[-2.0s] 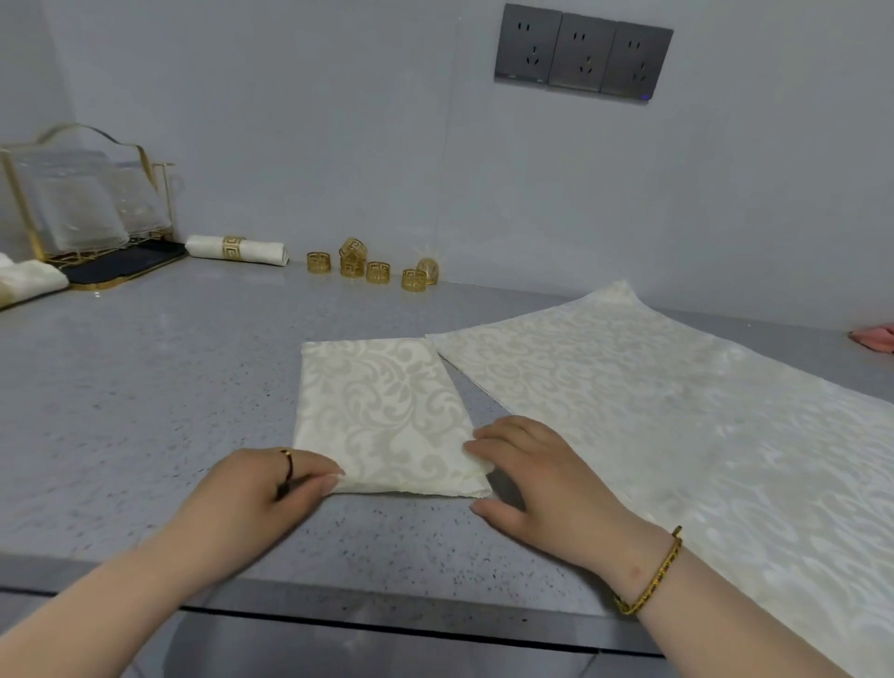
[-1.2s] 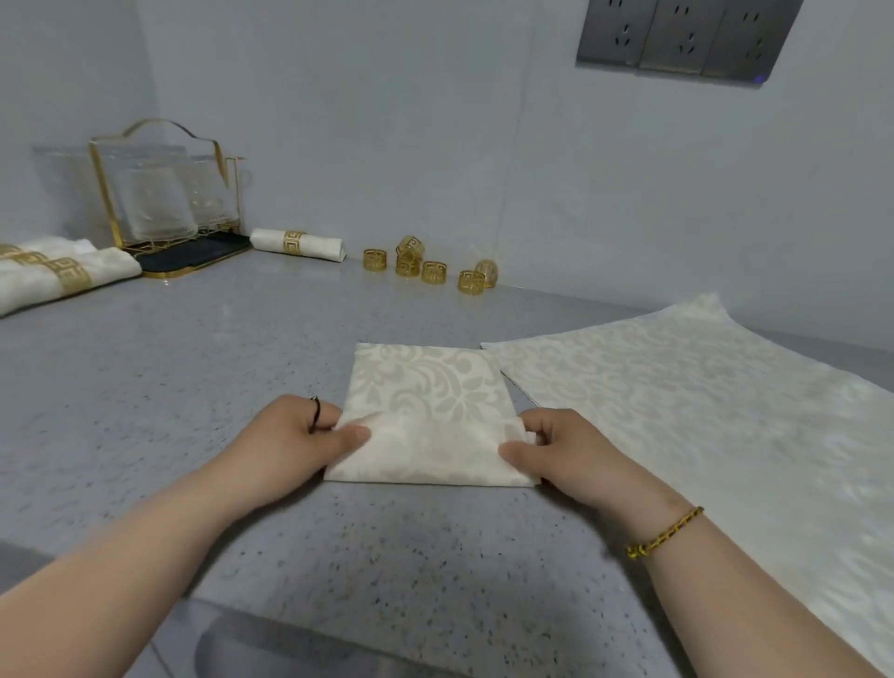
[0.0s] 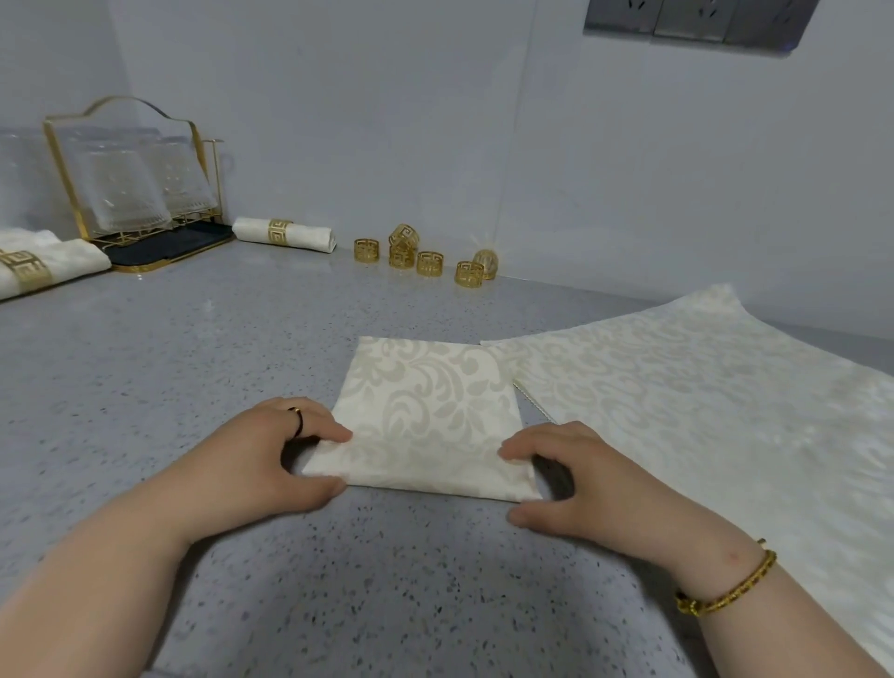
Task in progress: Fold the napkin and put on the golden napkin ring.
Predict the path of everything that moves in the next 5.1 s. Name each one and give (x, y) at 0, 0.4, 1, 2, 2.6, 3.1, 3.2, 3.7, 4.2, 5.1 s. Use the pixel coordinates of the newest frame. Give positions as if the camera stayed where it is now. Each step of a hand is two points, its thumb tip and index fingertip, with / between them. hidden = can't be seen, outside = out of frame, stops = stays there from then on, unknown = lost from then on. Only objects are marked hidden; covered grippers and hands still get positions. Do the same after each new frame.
cream patterned napkin: (426, 419) (444, 417) (442, 420) (442, 406) (448, 429) (447, 432) (446, 443) (447, 440) (437, 445) (454, 448)
left hand: (341, 500)/(361, 435) (394, 445)/(388, 447) (384, 407)/(323, 422) (384, 446)/(395, 405) (399, 416)/(395, 415) (396, 449)/(386, 446) (393, 440)/(399, 436) (398, 431)/(406, 402) (387, 414)/(404, 397) (457, 459)/(467, 464)
right hand: (495, 504)/(479, 438) (534, 437)/(522, 440) (528, 419)/(519, 415) (513, 445)/(499, 420) (515, 423)/(526, 393) (505, 448)/(494, 435) (512, 442)/(512, 444) (513, 413)/(520, 420) (491, 465)/(476, 415) (504, 435)/(492, 438)

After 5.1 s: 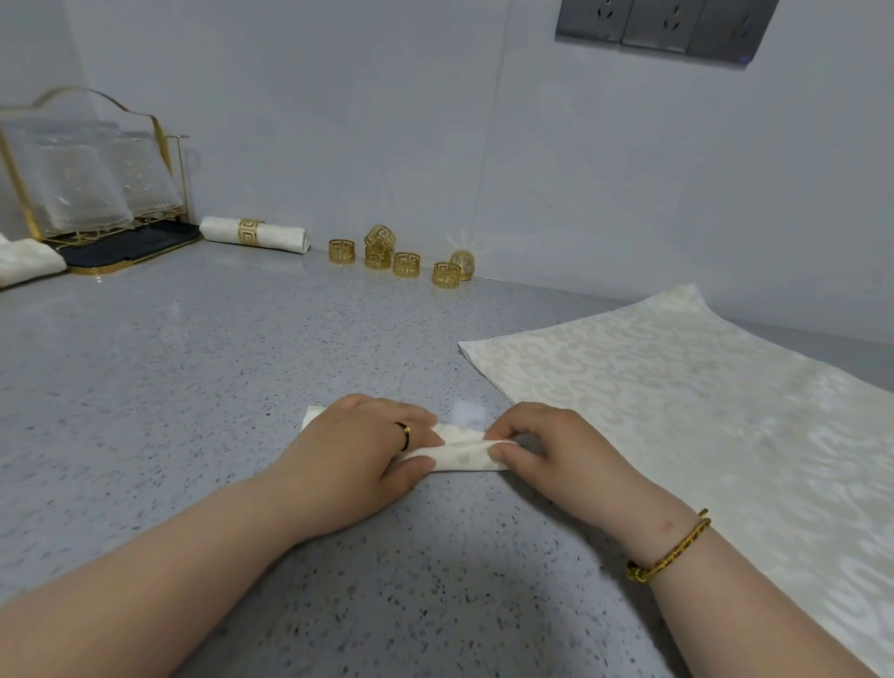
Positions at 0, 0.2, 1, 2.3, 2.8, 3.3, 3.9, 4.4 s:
cream patterned napkin: (436, 450) (441, 446) (334, 418) hidden (296, 386) (326, 406) (426, 384) (436, 412)
golden napkin ring: (446, 275) (446, 275) (446, 275) (435, 275) (448, 304) (509, 366) (495, 369) (472, 394)
left hand: (439, 461)/(449, 465) (446, 454)/(466, 406) (468, 407)/(465, 390) unknown
right hand: (485, 435)/(473, 439) (482, 438)/(482, 435) (538, 418)/(517, 402) (445, 277)/(449, 277) (460, 314)/(469, 320) (508, 378)/(521, 351) (485, 387)/(511, 343) (466, 412)/(485, 370)

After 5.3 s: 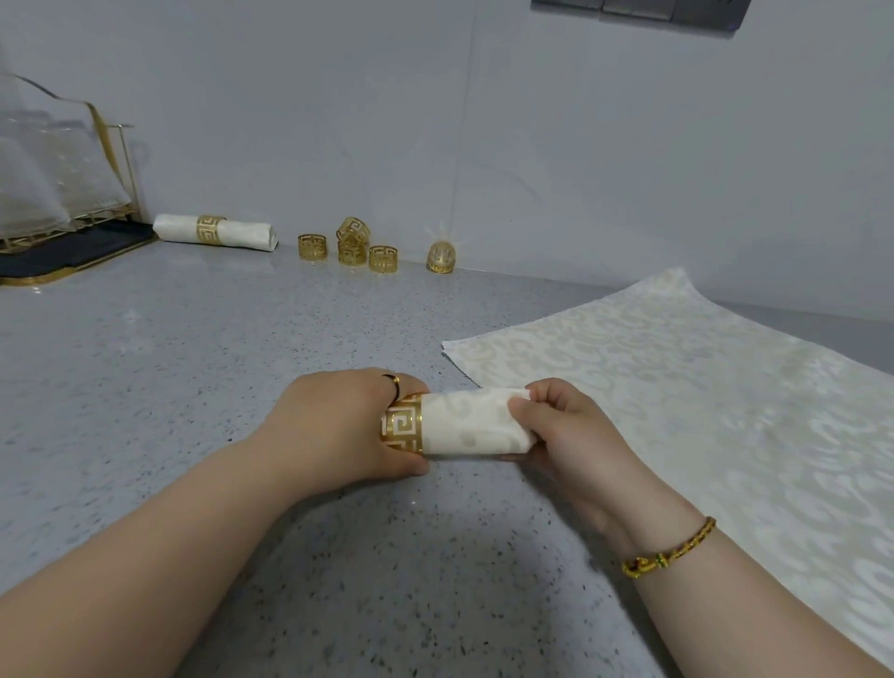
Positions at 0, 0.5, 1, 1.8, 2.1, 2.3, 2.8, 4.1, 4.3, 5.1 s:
cream patterned napkin: (436, 424) (444, 439) (396, 430) (407, 428) (358, 374) (289, 312) (177, 231) (179, 232) (208, 238) (208, 238)
golden napkin ring: (402, 425) (417, 436) (420, 432) (433, 433) (382, 377) (309, 312) (193, 231) stops
left hand: (445, 445)/(454, 382) (430, 494)/(457, 362) (392, 474)/(402, 410) (305, 433)/(301, 365) (147, 362)/(148, 345) (124, 326)/(132, 315) (114, 318)/(151, 311) (104, 348)/(134, 357) (116, 320)/(149, 304) (268, 359)/(281, 338)
right hand: (499, 398)/(513, 408) (451, 443)/(446, 385) (442, 463)/(445, 380) (430, 451)/(426, 391) (376, 384)/(374, 329) (303, 316)/(310, 277) (202, 235)/(204, 215) (194, 242)/(217, 214) (197, 261)/(213, 229) (557, 436)/(560, 406)

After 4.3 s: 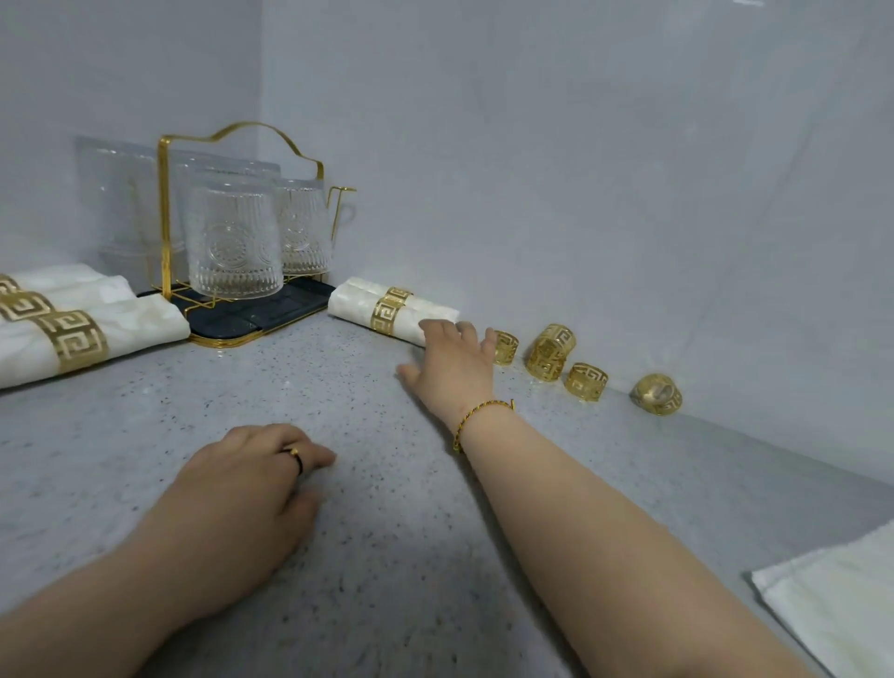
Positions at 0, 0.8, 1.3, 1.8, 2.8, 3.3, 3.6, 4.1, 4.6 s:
cream patterned napkin: (842, 605) (842, 605) outside outside hidden hidden hidden outside outside
left hand: (330, 446)/(360, 420) (605, 632)/(591, 566) outside outside outside unknown
right hand: (399, 356)/(420, 319) outside outside outside unknown

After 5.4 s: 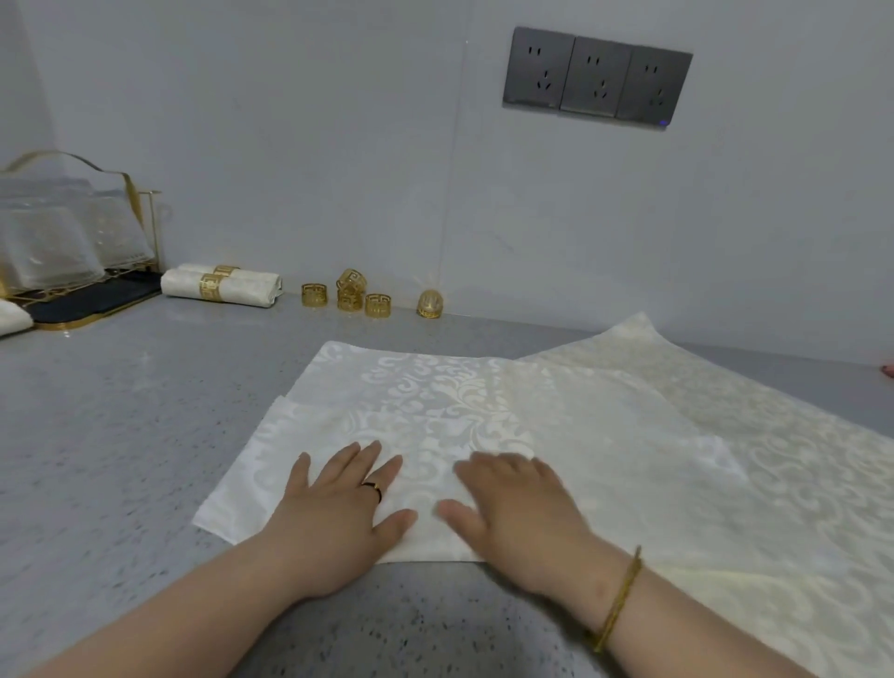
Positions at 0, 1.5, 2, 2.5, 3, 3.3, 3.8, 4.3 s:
cream patterned napkin: (503, 447) (487, 458) (479, 462) (489, 448) (487, 475) (518, 489) (522, 497) (491, 497)
left hand: (442, 509)/(403, 440) (462, 457)/(443, 411) (460, 453)/(443, 406) (461, 451)/(443, 400) (368, 478)/(357, 348) (282, 526)/(306, 496) (281, 492)/(304, 468) (274, 499)/(301, 506)
right hand: (435, 498)/(448, 455) (511, 416)/(513, 424) (513, 364)/(506, 346) (515, 334)/(511, 338) (562, 447)/(554, 444) (566, 570)/(563, 578) (731, 530)/(742, 545) (499, 443)/(508, 454)

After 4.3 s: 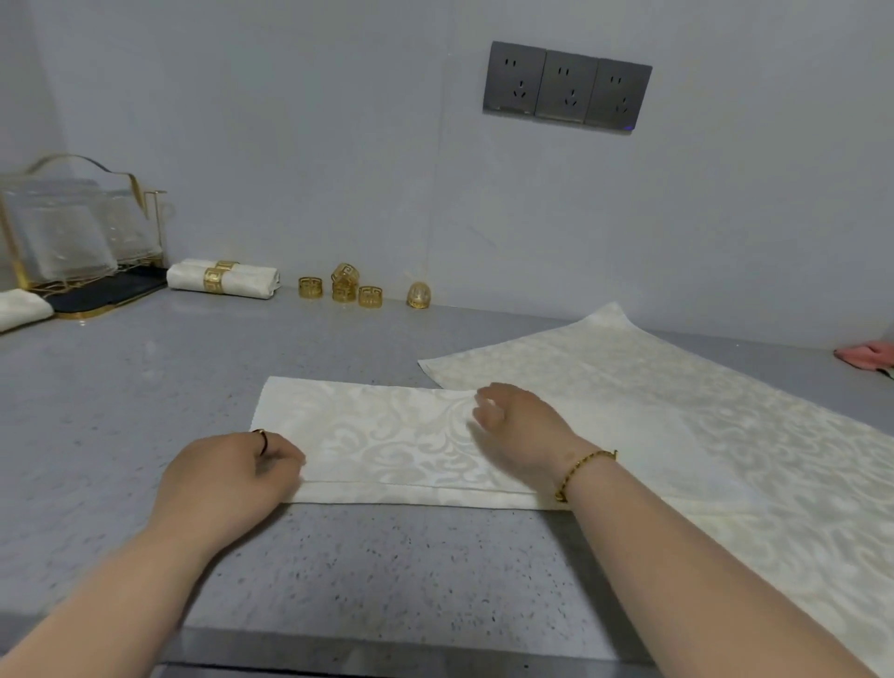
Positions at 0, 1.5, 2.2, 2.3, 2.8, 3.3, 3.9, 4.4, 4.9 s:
cream patterned napkin: (468, 450) (456, 458) (395, 457) (362, 455) (390, 483) (495, 422) (516, 464) (507, 468) (517, 466)
left hand: (285, 450)/(307, 454) (321, 401)/(319, 391) (227, 430)/(195, 452) (188, 442)/(167, 450) (321, 305)/(334, 327) (534, 463)/(522, 405) (492, 453)/(488, 420) (445, 385)/(426, 407) (534, 494)/(510, 435)
right hand: (475, 408)/(484, 419) (449, 424)/(456, 394) (385, 443)/(388, 392) (338, 463)/(338, 417) (381, 290)/(316, 328) (536, 390)/(528, 400) (597, 442)/(633, 440) (594, 433)/(603, 439) (588, 433)/(592, 419)

